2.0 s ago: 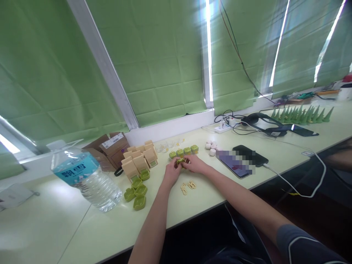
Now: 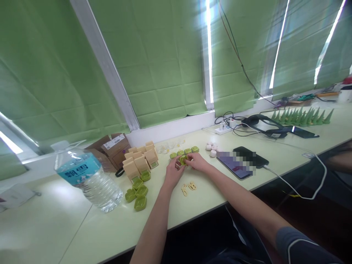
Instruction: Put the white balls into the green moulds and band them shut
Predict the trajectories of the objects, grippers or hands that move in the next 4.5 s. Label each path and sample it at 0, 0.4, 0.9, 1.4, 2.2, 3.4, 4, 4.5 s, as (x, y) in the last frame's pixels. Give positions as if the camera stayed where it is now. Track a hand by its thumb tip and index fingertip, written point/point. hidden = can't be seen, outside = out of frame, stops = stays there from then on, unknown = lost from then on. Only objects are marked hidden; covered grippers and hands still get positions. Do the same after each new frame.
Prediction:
white ball: (213, 153) (213, 153) hidden hidden hidden (184, 159) stops
right hand: (185, 160)/(187, 163) (188, 153)/(191, 160) (198, 148)/(195, 149) (200, 147)/(198, 149) (189, 151)/(191, 162) (183, 162)/(182, 156) stops

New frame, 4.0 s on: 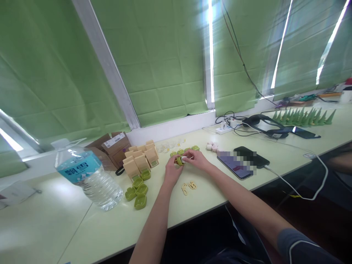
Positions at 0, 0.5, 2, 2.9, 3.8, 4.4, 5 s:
right hand: (183, 159)/(184, 157) (183, 160)/(184, 156) (183, 163)/(181, 157) (184, 164)/(183, 159) (182, 166)/(183, 162) (182, 166)/(180, 162) (181, 166)/(180, 163)

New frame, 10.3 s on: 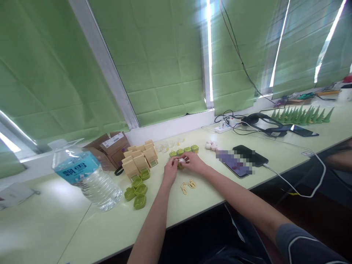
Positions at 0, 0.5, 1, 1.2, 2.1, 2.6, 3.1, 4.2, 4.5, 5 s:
left hand: (178, 160)/(180, 159) (184, 164)/(181, 157) (185, 164)/(181, 156) (184, 163)/(180, 156) (184, 163)/(181, 157) (182, 161)/(181, 157) (181, 162)/(182, 157) (179, 164)/(181, 158) (184, 166)/(182, 156) (184, 166)/(182, 156)

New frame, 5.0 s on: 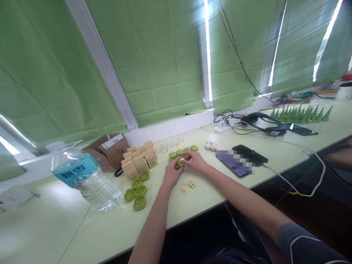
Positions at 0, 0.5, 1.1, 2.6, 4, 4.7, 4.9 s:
green square mould: (179, 164) (178, 160) (179, 161) (175, 162) (164, 160) stops
white ball: (181, 160) (181, 159) (181, 159) (177, 159) (165, 157) stops
small clear plastic piece: hidden hidden hidden hidden (164, 149) (181, 163) (179, 165)
left hand: (183, 166)/(182, 157) (182, 164)/(179, 156) (182, 164)/(179, 157) (180, 163)/(177, 157) (169, 157)/(164, 156) (171, 157)/(165, 156) (173, 158)/(167, 156)
right hand: (182, 162)/(181, 157) (184, 156)/(182, 154) (183, 161)/(185, 162) (183, 154)/(181, 155) (164, 150)/(165, 148) (180, 162)/(183, 156) (180, 165)/(180, 156)

